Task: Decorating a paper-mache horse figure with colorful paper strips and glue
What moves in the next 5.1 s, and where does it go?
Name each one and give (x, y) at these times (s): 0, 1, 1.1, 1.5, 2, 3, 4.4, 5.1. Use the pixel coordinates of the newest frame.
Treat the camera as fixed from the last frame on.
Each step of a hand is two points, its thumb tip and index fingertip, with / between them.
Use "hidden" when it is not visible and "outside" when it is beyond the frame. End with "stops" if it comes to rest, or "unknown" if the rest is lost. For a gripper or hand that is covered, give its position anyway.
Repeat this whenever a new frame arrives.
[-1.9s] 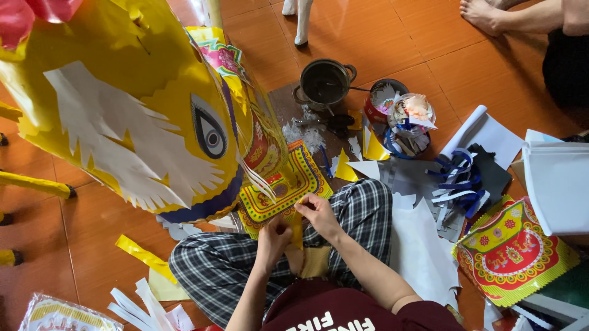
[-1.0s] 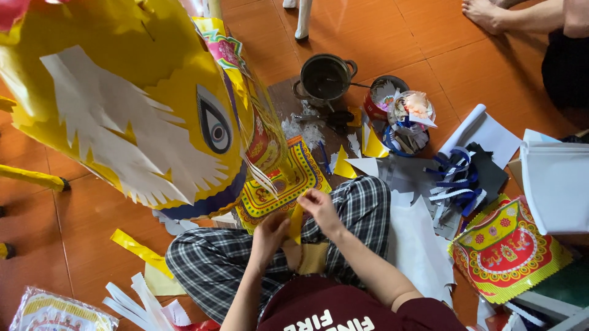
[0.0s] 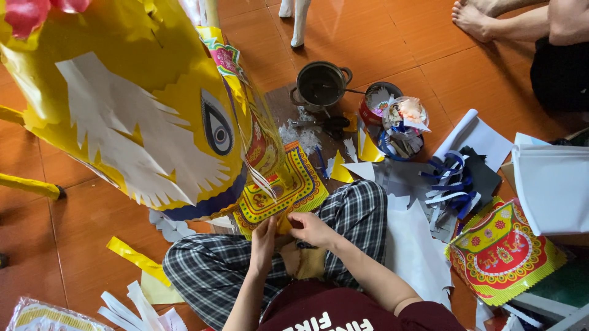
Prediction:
yellow paper triangle: (283, 223) (287, 216) (285, 214) (284, 217) (285, 223) (289, 199) (287, 216) (290, 210)
left hand: (272, 218)/(278, 215) (282, 222)/(280, 219) (277, 220)/(275, 222) (270, 219)/(272, 216) (276, 222)/(277, 217) (289, 220)/(286, 218) (277, 228)/(281, 228) (280, 218)/(284, 219)
right hand: (290, 230)/(282, 223) (292, 215)/(289, 212) (293, 212)/(292, 207) (299, 206)/(298, 204) (290, 218)/(288, 214) (290, 211)/(293, 199) (405, 141)/(409, 134) (395, 149)/(401, 144)

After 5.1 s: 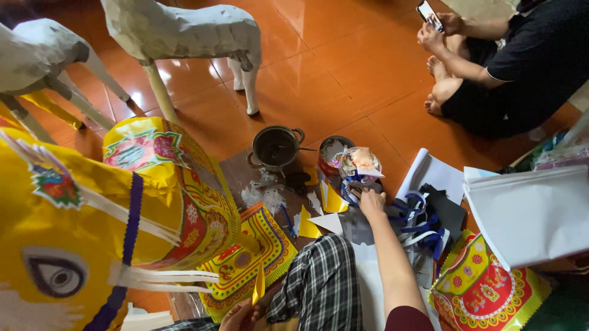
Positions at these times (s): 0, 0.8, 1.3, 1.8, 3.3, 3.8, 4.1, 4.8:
yellow paper triangle: (259, 285) (260, 279) (257, 272) hidden hidden hidden hidden hidden
yellow paper triangle: (307, 225) (307, 225) (307, 225) (307, 225) (307, 225) (313, 223) (310, 229) (265, 307)
small cream stapler: hidden (371, 204) (282, 283) hidden (298, 231) (292, 244) (288, 253) (278, 275)
left hand: (248, 297)/(254, 297) (250, 297)/(256, 296) (249, 291)/(249, 293) (245, 293)/(246, 286) (247, 309)/(247, 299) (246, 305)/(245, 300) (245, 298)/(241, 288) (259, 293)/(258, 289)
right hand: (361, 199)/(366, 193) (368, 209)/(376, 210) (283, 277)/(278, 273) (267, 295)/(263, 282) (291, 240)/(293, 226) (313, 212)/(319, 204) (311, 213)/(313, 212) (264, 281)/(264, 285)

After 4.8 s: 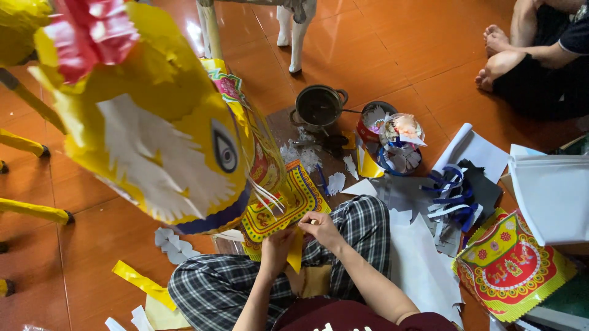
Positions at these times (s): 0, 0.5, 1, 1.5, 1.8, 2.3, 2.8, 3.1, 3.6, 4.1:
yellow paper triangle: (295, 250) (290, 250) (277, 243) (279, 265) (275, 273) (290, 233) (294, 235) (295, 236) (291, 243) (310, 227)
small cream stapler: (314, 222) (307, 223) (307, 229) (311, 234) (303, 243) (307, 230) (313, 224) (314, 226) (309, 232) (334, 209)
left hand: (292, 236)/(291, 233) (282, 243)/(284, 238) (274, 245)/(276, 240) (272, 282)/(279, 265) (287, 261)/(292, 270) (296, 244)/(296, 235) (295, 238)/(300, 249) (297, 241)/(300, 252) (293, 243)/(293, 243) (287, 251)/(287, 248)
right hand: (300, 225)/(300, 228) (294, 230)/(294, 230) (293, 235)/(293, 235) (300, 246)/(294, 246) (297, 255)/(289, 257) (289, 235)/(290, 231) (292, 228)/(293, 226) (296, 224)/(299, 227) (292, 233)/(296, 237) (318, 204)/(317, 206)

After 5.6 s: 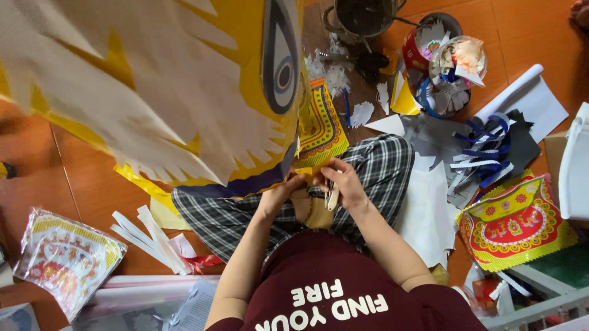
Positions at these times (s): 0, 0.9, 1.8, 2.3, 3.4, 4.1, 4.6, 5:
yellow paper triangle: (311, 171) hidden (302, 154) (310, 158) (299, 168) (288, 170) (284, 172) (282, 174)
small cream stapler: (331, 195) (318, 185) (327, 170) (313, 174) (333, 154) (331, 149) (340, 107) (340, 93)
left hand: (304, 180)/(294, 165) (285, 174)/(288, 177) (290, 160)/(293, 169) (294, 173)/(293, 169) (291, 182)/(289, 178) (285, 181)/(280, 179) (292, 181)/(278, 172) (280, 183)/(277, 177)
right hand: (322, 169)/(324, 167) (297, 178)/(295, 172) (332, 141)/(334, 130) (302, 179)/(308, 170) (315, 165)/(327, 147) (334, 142)/(327, 149) (336, 106)/(344, 103) (344, 100)/(349, 88)

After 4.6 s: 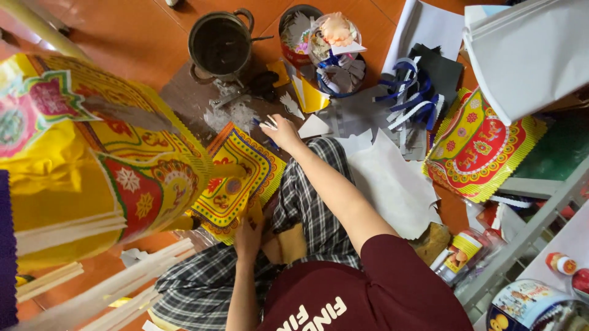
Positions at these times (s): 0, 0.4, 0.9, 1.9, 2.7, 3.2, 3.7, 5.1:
yellow paper triangle: (254, 211) (258, 210) (251, 219) (242, 218) (256, 232) (253, 221) (252, 217) hidden
small cream stapler: (270, 124) (264, 111) (263, 108) (262, 103) (262, 103) (262, 103) (262, 103) hidden
left hand: (265, 215)/(250, 214) (260, 220)/(255, 215) (253, 231)/(247, 218) (247, 228)/(254, 229) (253, 239)/(256, 236) (248, 231)/(246, 232) (249, 225)/(247, 225) (242, 208)/(245, 209)
right hand: (262, 128)/(270, 120) (270, 116)/(268, 103) (208, 84)/(212, 69) (266, 220)/(251, 226) (261, 220)/(266, 221) (314, 97)/(312, 96) (317, 32)/(321, 31) (240, 198)/(236, 190)

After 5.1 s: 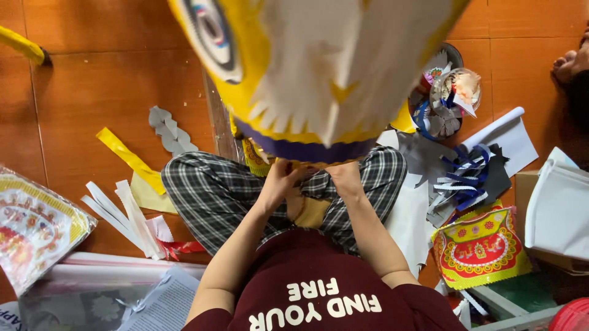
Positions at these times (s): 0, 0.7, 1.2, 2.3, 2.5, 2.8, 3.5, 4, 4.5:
yellow paper triangle: hidden hidden hidden hidden hidden hidden (269, 171) (281, 167) (301, 172)
left hand: (305, 170)/(301, 173) (299, 164)/(295, 175) (295, 168)/(293, 176) (292, 176)/(291, 176) (289, 186)/(289, 181) (281, 178)/(283, 165) (267, 187)/(269, 172) (264, 189)/(268, 178) (285, 180)/(286, 184)
right hand: (315, 162)/(320, 154) (326, 162)/(322, 141) (320, 161)/(315, 143) (324, 144)/(321, 134) (333, 136)/(331, 127) (337, 89)/(339, 72) (339, 74)/(347, 50) (340, 72)/(348, 57) (314, 176)/(306, 161)

